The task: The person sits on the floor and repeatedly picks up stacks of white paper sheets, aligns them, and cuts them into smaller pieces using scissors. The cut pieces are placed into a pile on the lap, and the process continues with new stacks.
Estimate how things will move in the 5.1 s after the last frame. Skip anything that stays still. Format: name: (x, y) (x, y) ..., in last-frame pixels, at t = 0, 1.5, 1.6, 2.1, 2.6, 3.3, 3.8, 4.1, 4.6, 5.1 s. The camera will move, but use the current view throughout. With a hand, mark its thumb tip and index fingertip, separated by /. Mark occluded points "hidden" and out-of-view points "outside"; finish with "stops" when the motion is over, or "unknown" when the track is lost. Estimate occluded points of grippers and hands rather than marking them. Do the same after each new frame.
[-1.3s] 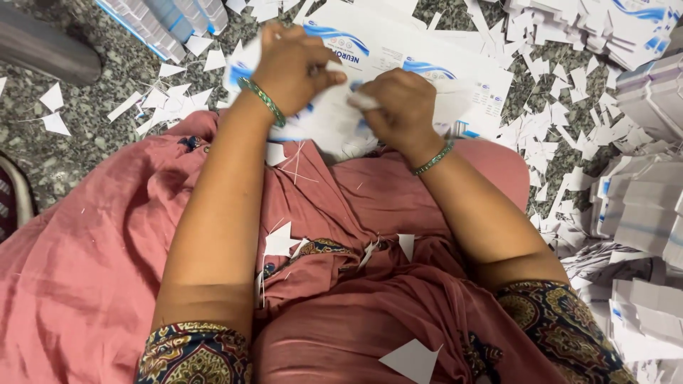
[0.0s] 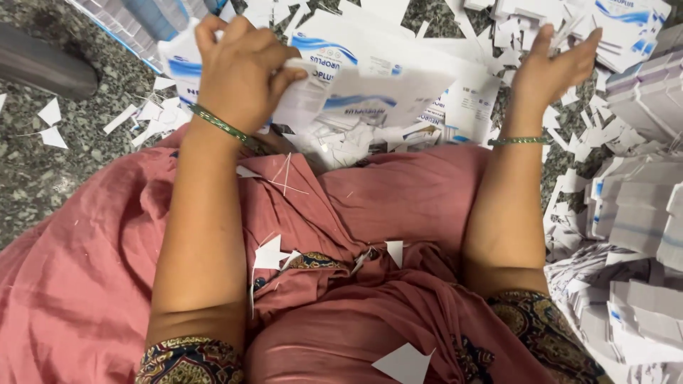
stack of printed carton sheets: (315, 87) (270, 80) (253, 79) (304, 133) (345, 113) (154, 91) (185, 80) (236, 27) (402, 23) (406, 60)
left hand: (297, 75)/(289, 65) (352, 63)/(352, 56) (354, 66)/(354, 56) (358, 69)/(371, 73) (333, 69)/(342, 54) outside outside outside (240, 17)/(255, 2) (313, 69)/(295, 27)
right hand: (543, 12)/(533, 15) (356, 81)/(365, 75) (357, 77)/(365, 73) (376, 98)/(382, 92) (478, 34)/(481, 26) (313, 151)/(314, 60) (273, 144)/(274, 96) (345, 62)/(358, 92) (505, 59)/(508, 50) (477, 60)/(493, 34)

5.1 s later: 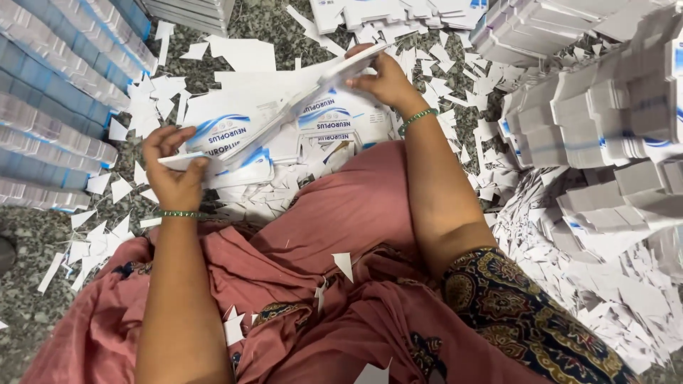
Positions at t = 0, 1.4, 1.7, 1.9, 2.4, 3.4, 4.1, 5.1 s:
stack of printed carton sheets: (280, 115) (326, 34) (374, 13) stops
stack of printed carton sheets: hidden hidden (289, 123) (289, 123) (279, 118) (277, 121) (278, 121) (248, 112)
left hand: (205, 155)/(170, 129) (120, 139)/(146, 130) (130, 146)/(148, 142) (173, 147)/(174, 144) (221, 146)/(191, 140) (221, 158)/(213, 147) (241, 157)/(216, 146) (222, 139)/(181, 113)
right hand: (346, 86)/(349, 60) (412, 9)/(407, 11) outside/(427, 10) (387, 45)/(400, 49) (349, 73)/(379, 62) (325, 113)/(335, 84) (314, 84)/(340, 81) (302, 107)/(314, 70)

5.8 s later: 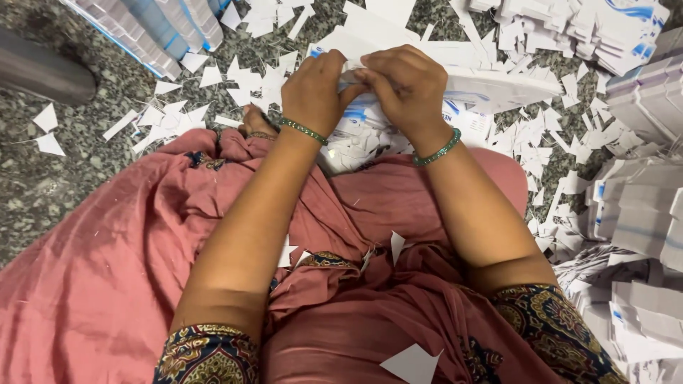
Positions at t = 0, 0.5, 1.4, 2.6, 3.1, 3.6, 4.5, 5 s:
stack of printed carton sheets: (427, 83) (437, 94) (411, 74) (371, 73) (380, 78) (392, 96) (375, 120) (372, 120)
left hand: (364, 87)/(339, 68) (364, 91)/(336, 69) (355, 87)/(319, 67) (313, 71)/(265, 66) (370, 90)/(347, 17) (369, 108)/(339, 94) (374, 114)/(354, 95) (377, 111)/(355, 102)
right hand: (366, 69)/(368, 63) (373, 56)/(375, 62) (380, 83)/(387, 45) (413, 88)/(428, 51) (391, 82)/(399, 59) (399, 98)/(395, 87) (388, 87)/(384, 86) (381, 130)/(387, 94)

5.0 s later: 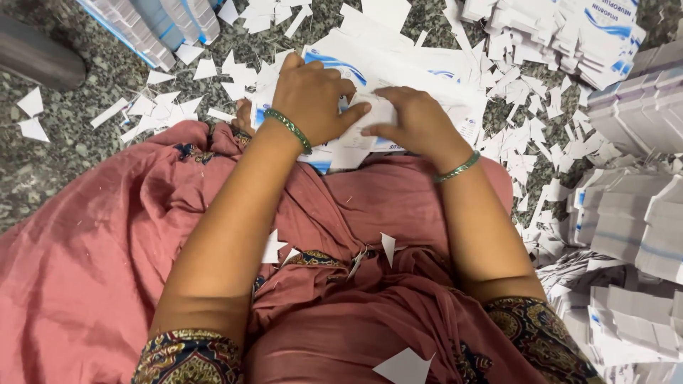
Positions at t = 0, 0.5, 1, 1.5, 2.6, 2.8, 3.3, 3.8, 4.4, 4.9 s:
stack of printed carton sheets: (363, 119) (357, 117) (367, 131) (353, 126) (322, 80) (346, 70) (331, 57) (315, 63) (302, 72) (306, 73)
left hand: (368, 110)/(346, 100) (350, 81)/(322, 95) (379, 118)/(343, 108) (362, 104)/(317, 106) (303, 79)/(260, 79) (297, 76)/(254, 73) (283, 68)/(256, 50) (276, 73)/(248, 17) (365, 84)/(352, 70) (367, 65)/(353, 68)
right hand: (372, 130)/(378, 93) (368, 117)/(372, 103) (528, 40)/(538, 48) (401, 98)/(407, 87) (425, 102)/(436, 64) (438, 73)/(446, 56) (422, 74)/(433, 56) (411, 69)/(419, 54) (383, 87)/(388, 64) (388, 83)/(389, 70)

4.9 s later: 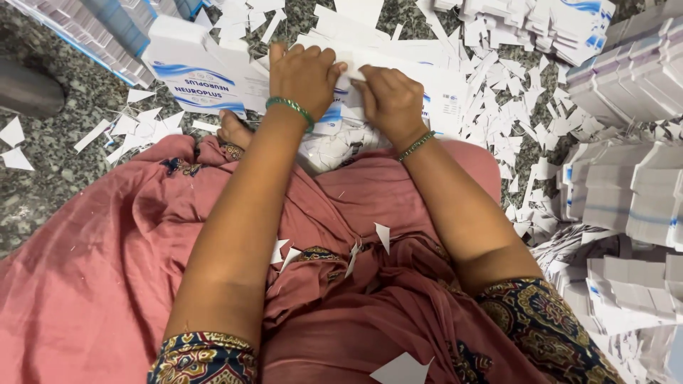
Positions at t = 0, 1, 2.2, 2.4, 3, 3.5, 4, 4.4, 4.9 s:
stack of printed carton sheets: (283, 77) (272, 61) (325, 11) (361, 13) outside outside stops
stack of printed carton sheets: hidden hidden hidden hidden (370, 101) (370, 101) (362, 97) (369, 95) (375, 81)
left hand: (343, 64)/(330, 69) (322, 81)/(273, 71) (138, 41)/outside (158, 16)/outside (252, 38)/(271, 25) (254, 63)/(247, 59) (297, 80)/(270, 73) (305, 78)/(271, 53) (290, 71)/(273, 63)
right hand: (366, 80)/(365, 68) (477, 44)/(480, 35) (468, 66)/(439, 46) (493, 55)/(464, 40) (533, 16)/(517, 5) (502, 49)/(495, 53) (451, 69)/(460, 91) (454, 79)/(466, 99) (471, 53)/(480, 53)

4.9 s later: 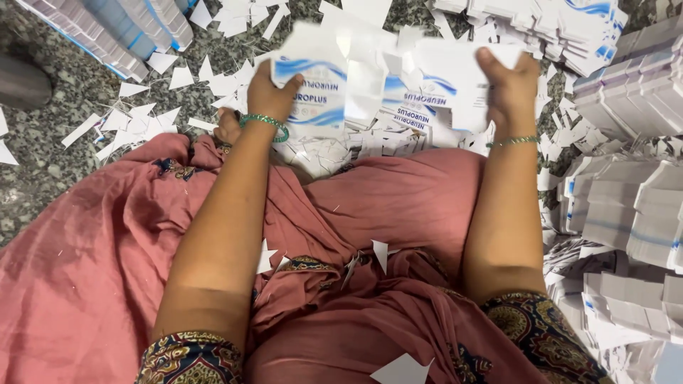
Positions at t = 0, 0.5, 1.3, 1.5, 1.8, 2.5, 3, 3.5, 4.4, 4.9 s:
stack of printed carton sheets: (384, 83) (382, 61) (377, 65) (379, 71) (390, 78) (399, 79) (408, 67) (413, 69) (404, 87) (389, 106)
left hand: (298, 69)/(282, 61) (303, 60)/(293, 38) (322, 77)/(300, 31) (329, 81)/(311, 42) (328, 84)/(311, 44) (328, 84)/(312, 60) (322, 74)/(299, 47) (325, 74)/(300, 52) (339, 66)/(313, 55) (357, 75)/(315, 66)
right hand: (480, 58)/(489, 59) (464, 79)/(473, 72) (382, 78)/(390, 65) (372, 78)/(378, 45) (344, 78)/(341, 63) (364, 62)/(363, 62) (385, 136)/(382, 131) (366, 153)/(365, 135) (355, 81)/(367, 69) (373, 112)/(379, 107)

